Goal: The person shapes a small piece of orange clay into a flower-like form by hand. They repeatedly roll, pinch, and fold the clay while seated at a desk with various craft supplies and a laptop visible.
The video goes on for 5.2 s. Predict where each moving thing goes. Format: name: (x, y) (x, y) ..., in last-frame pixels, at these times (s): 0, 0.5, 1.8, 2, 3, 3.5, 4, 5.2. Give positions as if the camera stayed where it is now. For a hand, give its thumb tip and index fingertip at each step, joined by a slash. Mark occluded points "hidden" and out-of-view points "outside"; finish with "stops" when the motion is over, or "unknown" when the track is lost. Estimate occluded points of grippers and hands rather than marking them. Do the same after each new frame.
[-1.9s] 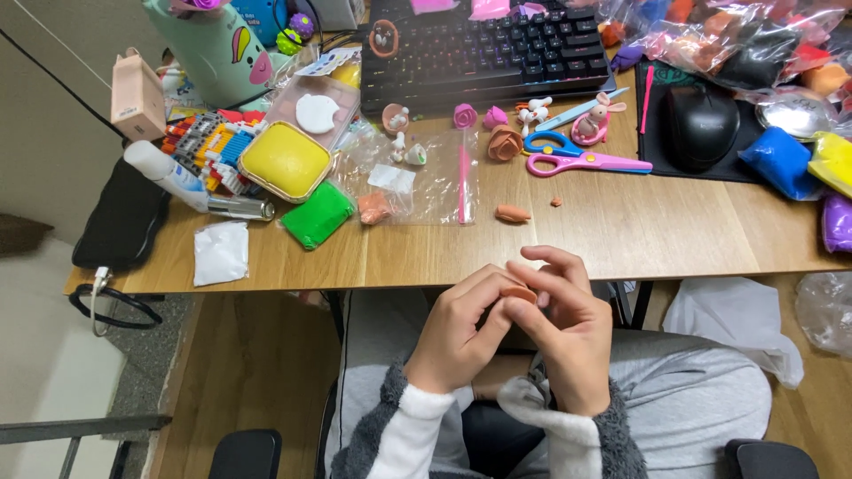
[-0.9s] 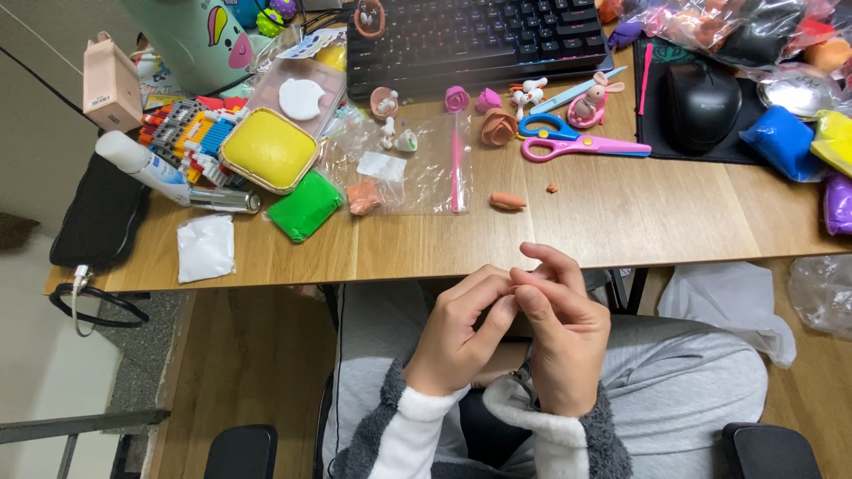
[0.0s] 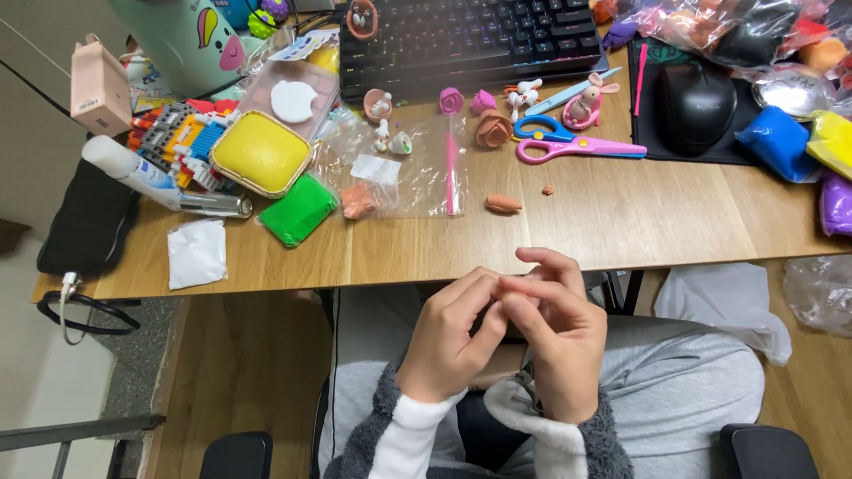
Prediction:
flat orange clay petal: (502, 293) (520, 300) (515, 305) (512, 301) (480, 282) (502, 288) (514, 290) (463, 270)
rolled orange clay rosebud: (502, 204) (502, 204) (502, 204) (502, 204) (502, 204) (502, 204) (502, 204) (515, 224)
left hand: (508, 300)/(509, 312) (512, 302)/(522, 307) (511, 313)/(515, 312) (509, 308)/(519, 309) (477, 281)/(493, 294) (491, 297)/(514, 285) (514, 314)/(514, 300) (473, 275)/(472, 274)
right hand: (507, 297)/(504, 286) (514, 310)/(522, 268) (522, 307)/(522, 302) (520, 306)/(519, 297) (526, 294)/(521, 272) (505, 289)/(509, 281) (510, 290)/(532, 267) (509, 236)/(528, 215)

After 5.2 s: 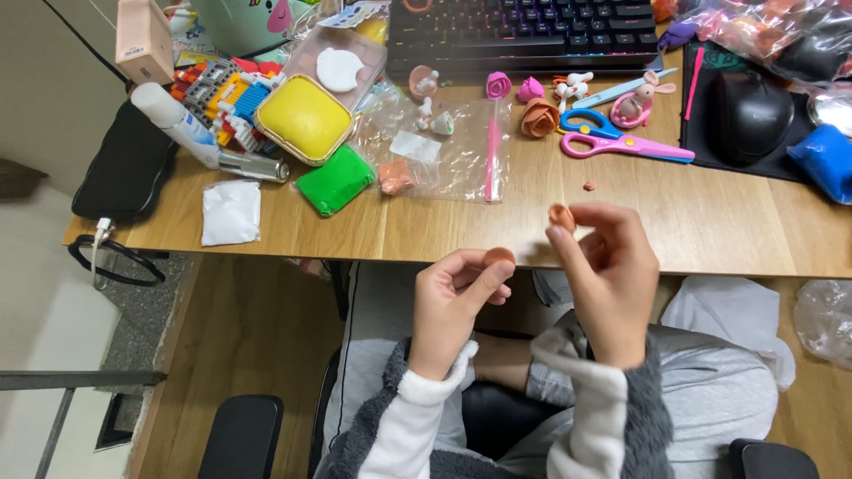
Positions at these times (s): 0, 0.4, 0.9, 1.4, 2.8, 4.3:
flat orange clay petal: (499, 258) (508, 261) (507, 259) (513, 251) (522, 264) (514, 257)
rolled orange clay rosebud: (560, 217) (561, 258) (557, 262) (555, 269) (549, 287) (533, 286)
left hand: (511, 264)/(507, 263) (517, 266)/(512, 274) (505, 260)/(511, 265) (516, 269)/(519, 259) (523, 271)/(527, 261) (513, 259)/(517, 256)
right hand: (550, 229)/(573, 209) (558, 276)/(557, 252) (564, 276)/(544, 256) (575, 282)/(566, 264) (551, 297)/(541, 269) (535, 290)/(530, 277)

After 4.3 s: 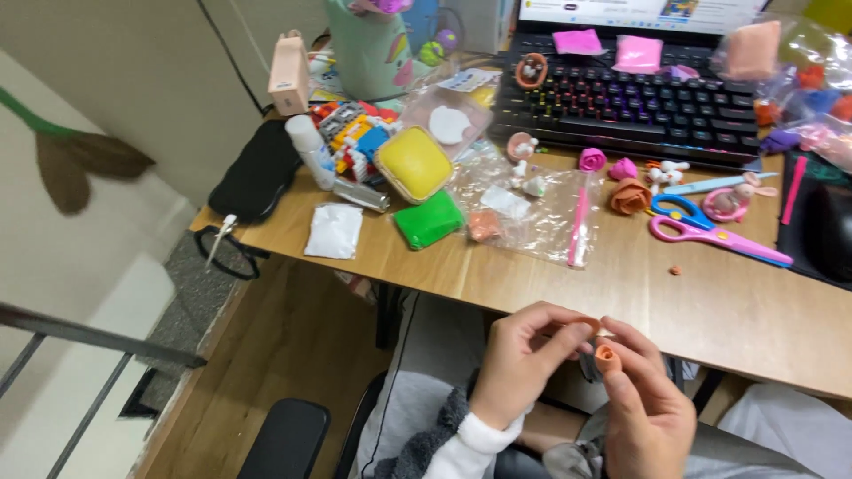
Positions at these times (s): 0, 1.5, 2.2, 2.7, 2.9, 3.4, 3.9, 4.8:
flat orange clay petal: (588, 325) (573, 316) (597, 322) (592, 321) (592, 319) (591, 321) hidden hidden
rolled orange clay rosebud: (607, 358) (591, 343) (596, 341) (594, 337) (598, 334) (599, 332) (604, 333) (593, 333)
left hand: (588, 327)/(592, 325) (575, 322)/(554, 293) (586, 326)/(575, 307) (586, 326)/(577, 306) (587, 326)/(577, 304) (587, 329)/(578, 306) (590, 334)/(585, 309) (580, 333)/(589, 325)
right hand: (604, 362)/(600, 348) (590, 355)/(600, 332) (600, 352)/(593, 337) (584, 355)/(606, 331) (590, 350)/(602, 330) (593, 349)/(603, 330) (591, 349)/(624, 322) (582, 348)/(600, 316)

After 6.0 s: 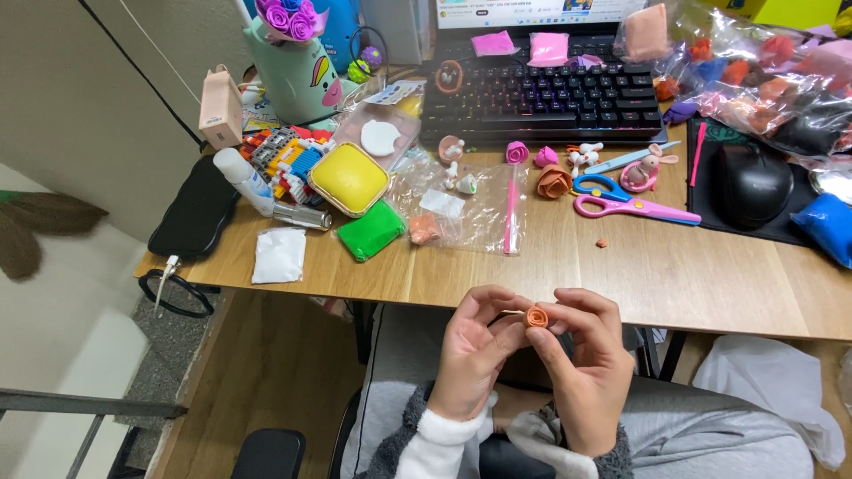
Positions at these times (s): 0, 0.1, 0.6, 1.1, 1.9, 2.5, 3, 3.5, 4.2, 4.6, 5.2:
rolled orange clay rosebud: (537, 318) (534, 320) (535, 322) (532, 322) (558, 257) (564, 251) stops
small plastic bag of orange clay: (425, 229) (425, 229) (425, 229) (425, 229) (469, 254) (504, 273) (530, 308) (532, 294) (530, 276) (524, 275) (517, 278)
left hand: (525, 327)/(511, 301) (525, 330)/(509, 301) (519, 328)/(508, 300) (515, 321)/(517, 299) (460, 245)/(451, 201) (524, 287)/(517, 240) (550, 355)/(525, 265) (521, 305)/(518, 267) (513, 284)/(516, 253) (507, 288)/(506, 245) (501, 285)/(502, 250)
right hand: (535, 328)/(541, 311) (528, 335)/(543, 299) (523, 334)/(534, 297) (518, 331)/(524, 308) (550, 271)/(563, 249) (576, 282)/(577, 268) (551, 328)/(538, 306) (538, 316)/(539, 310) (538, 290)/(540, 290) (533, 290)/(530, 280) (526, 287)/(518, 282)

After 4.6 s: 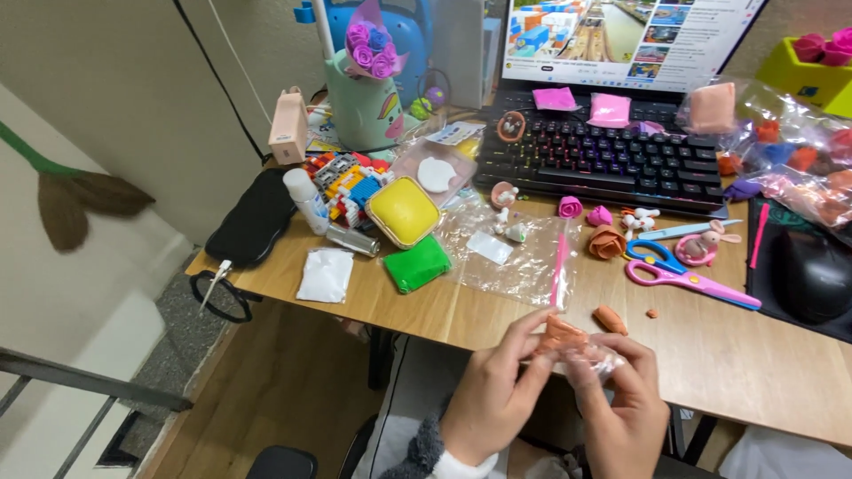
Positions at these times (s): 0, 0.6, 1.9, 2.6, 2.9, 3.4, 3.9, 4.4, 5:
small plastic bag of orange clay: (571, 343) (563, 346) (502, 281) (515, 312) (529, 332) (532, 346) (546, 360) stops
small pinch of orange clay: hidden hidden (608, 364) (585, 337) hidden hidden hidden hidden hidden
left hand: (552, 354)/(554, 308) (545, 351)/(549, 313) (506, 302)/(507, 266) (524, 332)/(526, 289) (536, 350)/(538, 307) (539, 357)/(544, 323) (537, 361)/(558, 339) (539, 369)/(555, 340) (541, 379)/(548, 335)
right hand: (575, 357)/(572, 346) (569, 355)/(559, 347) (631, 350)/(604, 341) (581, 347)/(578, 329) (597, 355)/(584, 358) (574, 360)/(569, 346) (548, 371)/(537, 359) (538, 373)/(535, 371) (558, 369)/(549, 381)

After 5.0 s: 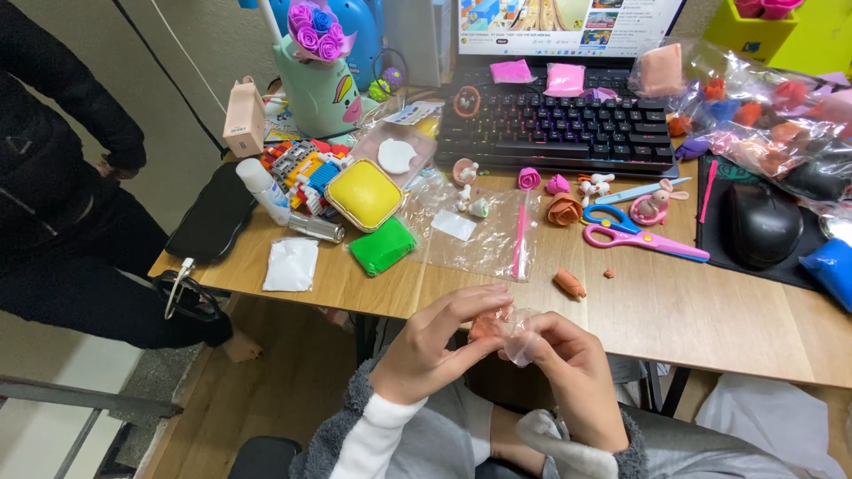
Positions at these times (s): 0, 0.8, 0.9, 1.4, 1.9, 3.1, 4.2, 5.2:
small plastic bag of orange clay: (501, 329) (523, 339) (517, 315) (486, 280) (457, 247) stops
small pinch of orange clay: hidden hidden hidden (559, 308) hidden (546, 314) (560, 333) hidden
left hand: (502, 343)/(504, 300) (516, 330)/(524, 309) (499, 320)/(504, 288) (472, 255)/(475, 223) (527, 308)/(531, 280) (556, 309)/(551, 292) (561, 330)/(568, 297) (472, 277)/(509, 231)
right hand: (521, 333)/(514, 345) (525, 325)/(514, 333) (562, 313)/(552, 314) (553, 307)/(550, 279) (557, 305)/(529, 331) (561, 316)/(544, 316) (574, 334)/(562, 336) (522, 349)/(625, 257)

